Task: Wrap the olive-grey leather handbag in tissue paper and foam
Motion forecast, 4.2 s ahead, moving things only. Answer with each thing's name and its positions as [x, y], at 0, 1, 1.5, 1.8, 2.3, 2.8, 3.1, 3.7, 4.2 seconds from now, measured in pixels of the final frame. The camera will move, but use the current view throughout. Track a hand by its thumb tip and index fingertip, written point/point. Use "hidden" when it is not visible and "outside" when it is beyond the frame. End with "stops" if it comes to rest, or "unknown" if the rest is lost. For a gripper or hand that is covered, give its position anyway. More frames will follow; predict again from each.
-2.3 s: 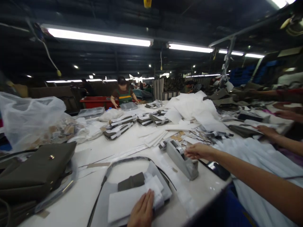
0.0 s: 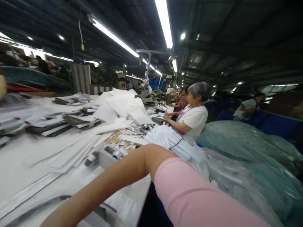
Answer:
olive-grey handbag with tissue and foam wrapping: [90, 219] [90, 219] [90, 219] [90, 219] [90, 219] [90, 219] [90, 219] outside outside
long white tissue strip: [115, 218] [115, 218] [115, 218] [115, 218] [115, 218] [115, 218] [115, 218] [115, 218] [96, 204]

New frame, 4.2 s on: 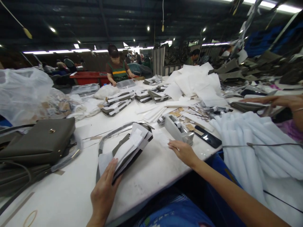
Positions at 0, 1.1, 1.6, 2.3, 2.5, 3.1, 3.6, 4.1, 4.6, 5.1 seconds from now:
olive-grey handbag with tissue and foam wrapping: [125, 151] [128, 143] [138, 160] [141, 160] stops
long white tissue strip: [164, 140] [124, 183] [118, 158] [113, 148] [109, 150] [118, 173] [128, 192] [129, 179] [131, 188] [133, 189]
left hand: [118, 172]/[115, 160] [119, 167]/[120, 156] [134, 178]/[140, 167] [133, 180]/[140, 168] [134, 180]/[140, 168] [136, 180]/[137, 171] [127, 183]/[129, 171] [129, 185]/[135, 172] [130, 185]/[134, 172] [134, 190]/[133, 171]
right hand: [169, 149]/[167, 149] [129, 177]/[122, 174] [117, 146]/[121, 145] [111, 140]/[114, 141] [109, 141]/[110, 142] [132, 180]/[124, 185] [140, 191]/[132, 197] [127, 157]/[124, 154] [129, 167]/[123, 162] [142, 176]/[128, 167]

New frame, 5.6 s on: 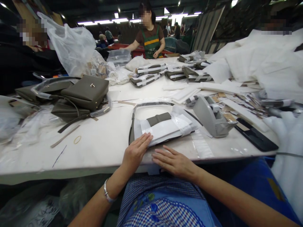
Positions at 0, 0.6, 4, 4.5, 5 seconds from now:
olive-grey handbag with tissue and foam wrapping: [161, 129] [161, 129] hidden [155, 129] [155, 129]
long white tissue strip: [152, 161] [155, 172] hidden [143, 130] [144, 130]
piece of clear tape: hidden hidden [221, 110] [240, 129] [241, 137]
right hand: [162, 164]/[152, 158] [158, 177]/[151, 176] [218, 109]/[223, 111] [246, 130]/[242, 135] [251, 143]/[243, 142]

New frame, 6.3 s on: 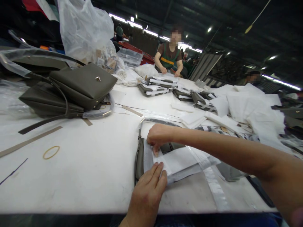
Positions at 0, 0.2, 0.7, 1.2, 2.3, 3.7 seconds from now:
long white tissue strip: [151, 161] [151, 161] [151, 161] [151, 161] [151, 161] [160, 167]
left hand: [160, 181]/[166, 173] [160, 181]/[166, 173] [161, 182]/[168, 173] [162, 182]/[170, 174] [160, 139]/[154, 141] [148, 137]/[142, 130]
right hand: [154, 153]/[155, 145] [152, 146]/[155, 140] [154, 158]/[149, 143] [159, 135]/[154, 134] [168, 169]/[162, 164] [203, 179]/[198, 171]

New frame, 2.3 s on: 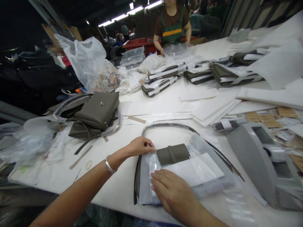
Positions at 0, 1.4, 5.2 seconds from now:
olive-grey handbag with tissue and foam wrapping: [179, 172] [175, 170] [162, 182]
long white tissue strip: [154, 170] [157, 180] [156, 215]
left hand: [156, 150]/[154, 150] [139, 152]/[138, 143] [132, 149]/[154, 144]
right hand: [155, 187]/[149, 182] [195, 207]/[186, 196] [268, 159]/[236, 166]

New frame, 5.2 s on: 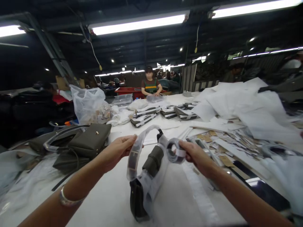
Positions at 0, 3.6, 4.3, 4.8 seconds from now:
olive-grey handbag with tissue and foam wrapping: [149, 177] hidden hidden [150, 184]
long white tissue strip: [146, 186] hidden hidden [144, 197]
brown cardboard strip: hidden hidden [230, 148] [188, 149]
right hand: [180, 140]/[178, 150] [235, 169]/[239, 169] [238, 158]/[240, 161] [199, 160]/[194, 163]

